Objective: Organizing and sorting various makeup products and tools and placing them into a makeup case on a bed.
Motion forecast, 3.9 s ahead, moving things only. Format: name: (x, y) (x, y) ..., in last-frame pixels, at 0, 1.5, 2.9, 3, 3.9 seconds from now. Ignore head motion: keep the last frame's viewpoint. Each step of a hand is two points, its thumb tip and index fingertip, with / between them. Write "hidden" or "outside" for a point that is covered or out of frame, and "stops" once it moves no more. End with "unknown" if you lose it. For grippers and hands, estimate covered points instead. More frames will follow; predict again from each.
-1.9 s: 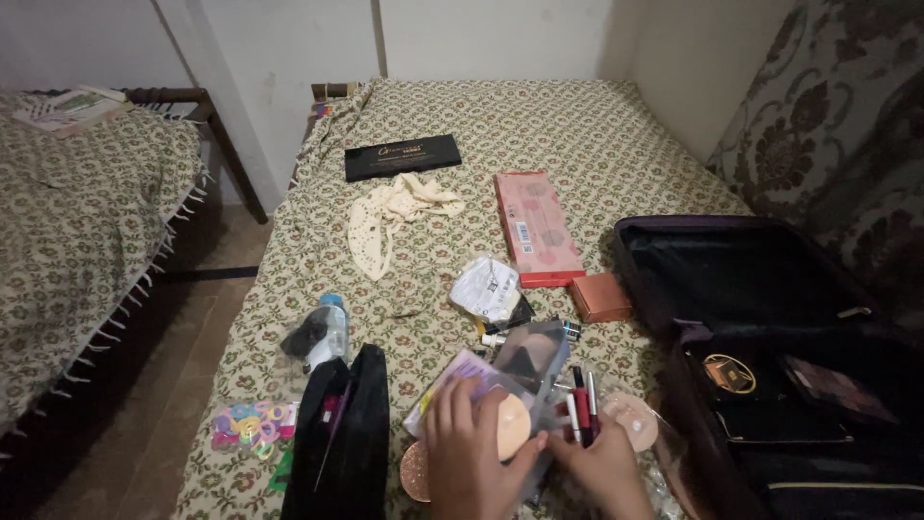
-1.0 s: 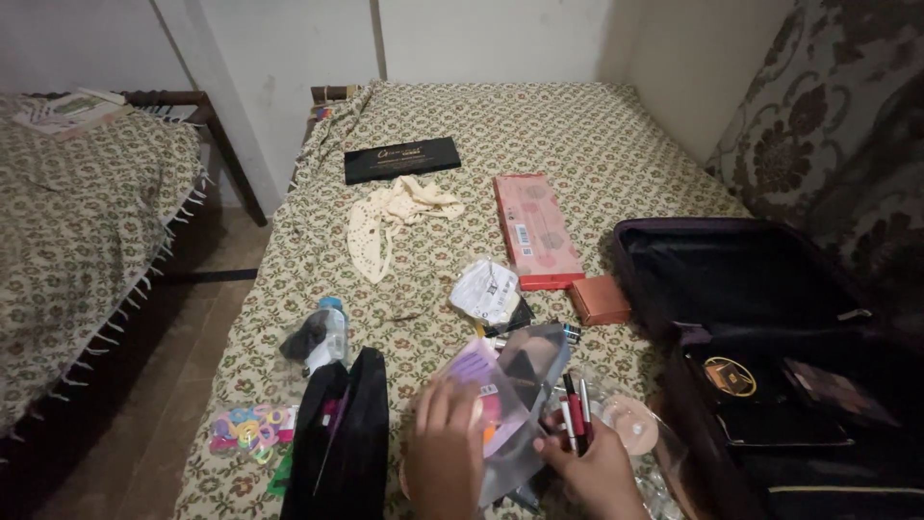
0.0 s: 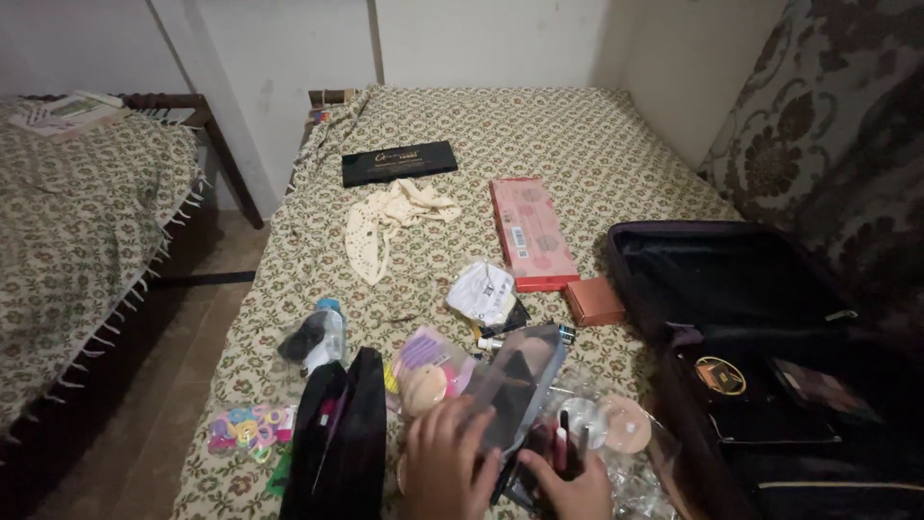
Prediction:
clear gray-edged sponge pouch: (515, 383) (497, 364) (483, 328) (485, 329) (480, 346)
bunch of lip pencils: (563, 445) (620, 459) (620, 440) (616, 443) (540, 418)
left hand: (496, 451)/(487, 407) (502, 461)/(490, 416) (519, 379)/(510, 380) (514, 378)/(509, 376) (471, 474)/(454, 447)
right hand: (524, 451)/(552, 429) (598, 444)/(589, 451) (601, 433)/(596, 426) (596, 433)/(592, 429) (509, 417)/(507, 410)

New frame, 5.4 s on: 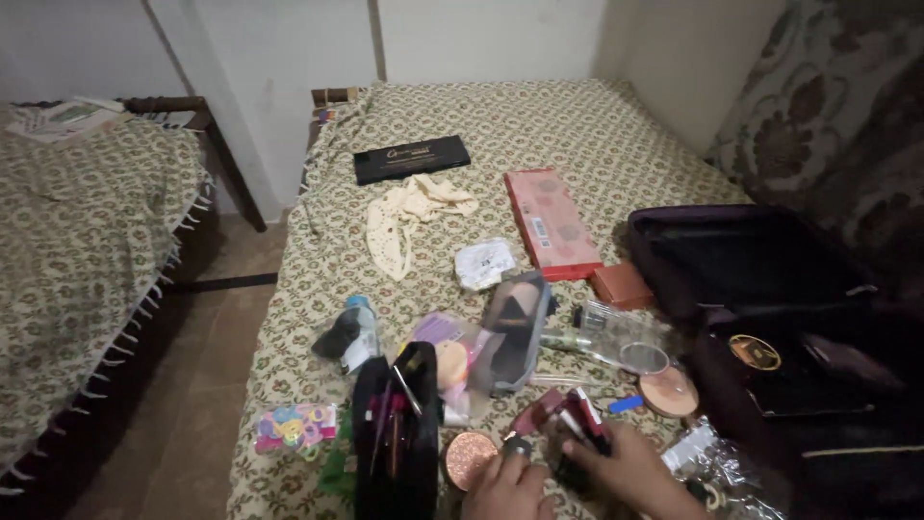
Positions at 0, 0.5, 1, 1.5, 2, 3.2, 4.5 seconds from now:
purple makeup case: (791, 335) (791, 335) (791, 335) (791, 335) (803, 338) (754, 340) (781, 374)
bunch of lip pencils: (585, 426) (537, 450) (553, 456) (641, 493) (641, 493) hidden hidden
dark cosmetic bottle: (515, 455) (478, 459) (485, 461) (492, 463) (499, 466) (499, 466) hidden
left hand: (550, 493)/(547, 472) (503, 465)/(497, 438) (499, 463)/(489, 427) (499, 485)/(499, 431) (586, 485)/(588, 440) (614, 467)/(618, 434) (632, 455)/(694, 404)
right hand: (570, 449)/(589, 446) (535, 489)/(538, 423) (527, 489)/(562, 421) (696, 377)/(745, 343) (757, 435)/(744, 401) (685, 401)/(680, 372) (828, 428)/(800, 407)

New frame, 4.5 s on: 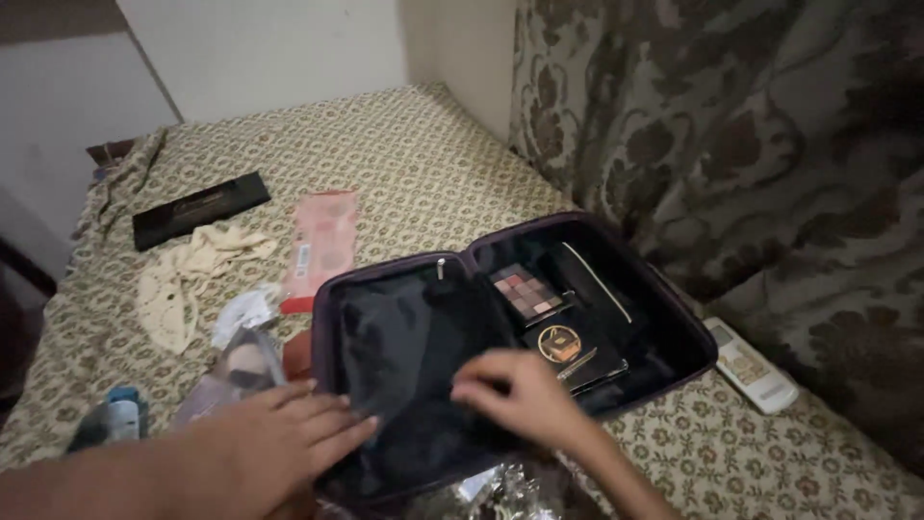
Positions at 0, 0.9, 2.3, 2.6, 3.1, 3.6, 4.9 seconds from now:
purple makeup case: (498, 354) (510, 340) (523, 345) (518, 349) (523, 344) (518, 341) (517, 339)
black Belo Glam box: (595, 376) (595, 376) (535, 275) (389, 339) (379, 321) stops
left hand: (306, 486)/(369, 418) (415, 450)/(426, 400) (378, 449)/(406, 419) (342, 470)/(339, 459) (352, 451)/(349, 412) (337, 453)/(342, 432) (188, 433)/(225, 399)
right hand: (453, 413)/(454, 395) (579, 334)/(616, 326) (530, 304)/(572, 270) (410, 316)/(424, 316) (396, 309)/(420, 310) (411, 328)/(438, 287) (285, 407)/(270, 359)

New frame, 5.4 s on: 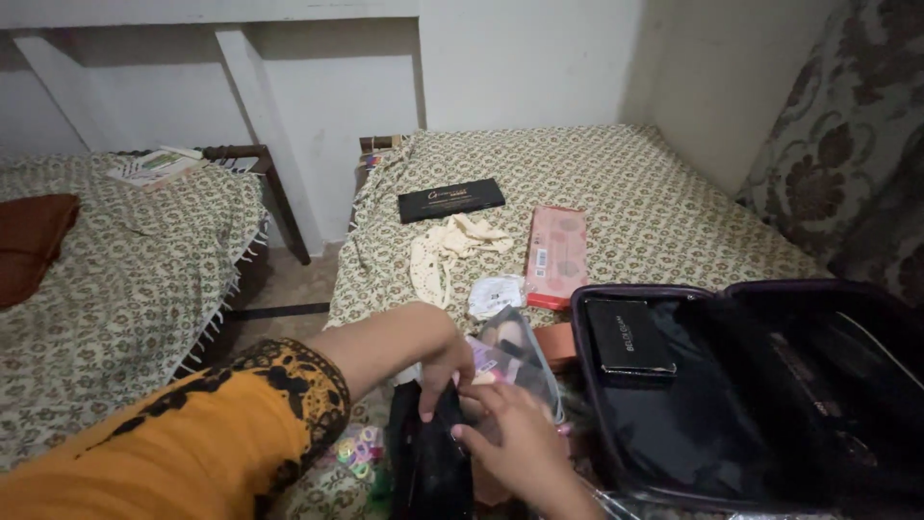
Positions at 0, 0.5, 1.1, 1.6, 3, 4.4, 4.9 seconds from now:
black mesh brush pouch: (430, 451) (422, 441) (551, 333) (705, 392) (743, 467) (753, 452) (747, 451)
left hand: (425, 419)/(460, 393) (412, 369)/(429, 364) (574, 257)/(565, 267) (707, 292)/(698, 304) (841, 467)/(815, 447) (691, 389)/(699, 380) (680, 402)/(692, 393)
right hand: (459, 435)/(469, 386) (448, 488)/(480, 408) (612, 366)/(609, 328) (786, 398)/(792, 382) (857, 454)/(922, 430) (863, 453)/(862, 432) (804, 429)/(807, 418)

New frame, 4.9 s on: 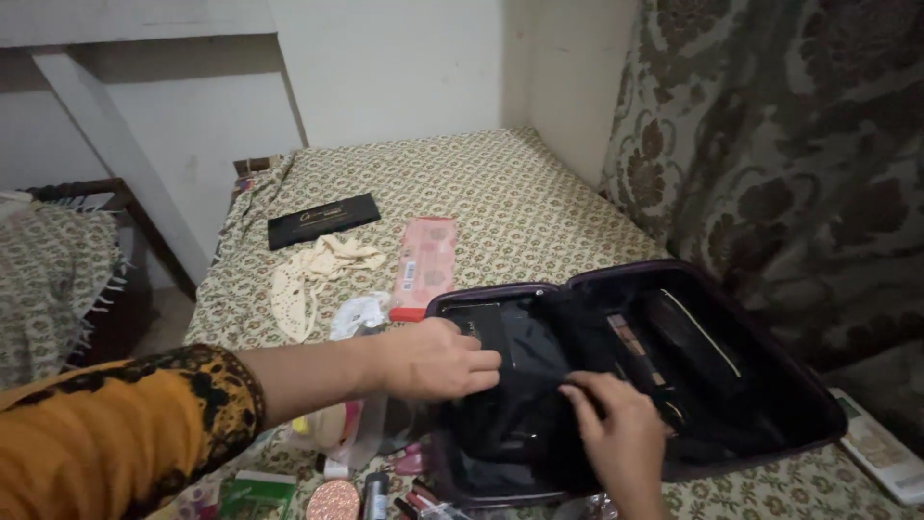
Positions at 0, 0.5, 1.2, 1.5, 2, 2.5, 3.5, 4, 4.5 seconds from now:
black mesh brush pouch: (520, 419) (517, 408) (508, 416) (491, 436) (492, 436) (497, 439) (512, 431) (503, 439) (483, 457)
black Belo Glam box: (476, 326) (476, 326) (476, 326) (476, 326) (476, 326) (476, 326) (476, 342) (467, 342) (467, 342)
left hand: (462, 386)/(472, 376) (444, 400)/(456, 384) (461, 396)/(461, 341) (458, 419)/(467, 360) (459, 452)/(482, 394) (446, 484)/(454, 430) (477, 400)/(513, 365) (452, 448)/(493, 450) (448, 516)/(472, 474)
right hand: (560, 391)/(566, 380) (576, 384)/(587, 374) (538, 355)/(536, 341) (504, 383)/(484, 354) (488, 461)/(498, 389) (506, 466)/(505, 387) (524, 474)/(515, 421) (506, 472)/(489, 438) (464, 485)/(464, 428)

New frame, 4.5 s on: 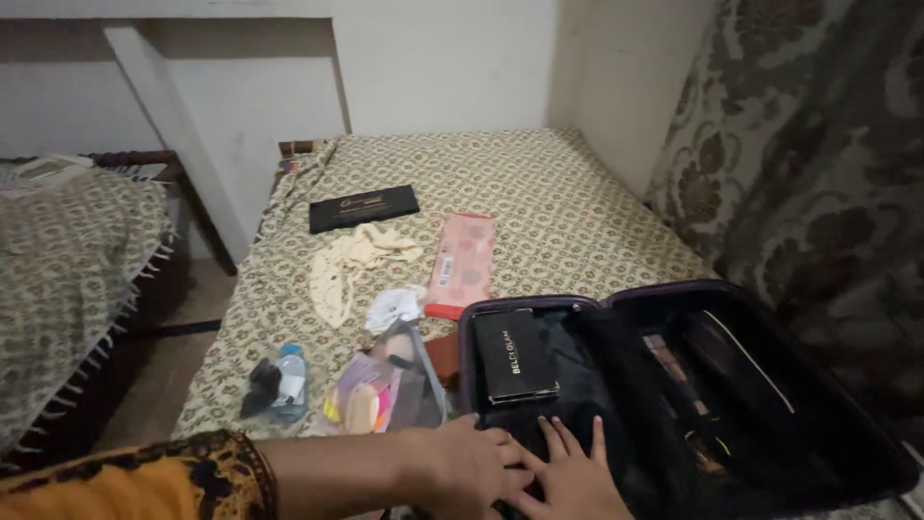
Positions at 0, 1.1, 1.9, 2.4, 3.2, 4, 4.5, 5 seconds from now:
purple makeup case: (661, 409) (661, 409) (661, 409) (661, 409) (661, 409) (654, 405) (685, 390) (677, 388)
black mesh brush pouch: (531, 474) (548, 455) stops
clear gray-edged sponge pouch: (409, 373) (390, 366) (585, 357) (576, 339) (574, 343) (584, 339) stops
left hand: outside/(516, 489) (403, 356)/(411, 348) (549, 414)/(556, 361) (555, 453)/(555, 380) (563, 454)/(556, 382) (510, 449)/(485, 409) unknown
right hand: (505, 498)/(506, 438) (425, 426)/(446, 372) (607, 390)/(641, 364) (567, 380)/(604, 380) (567, 362)/(567, 340) unknown

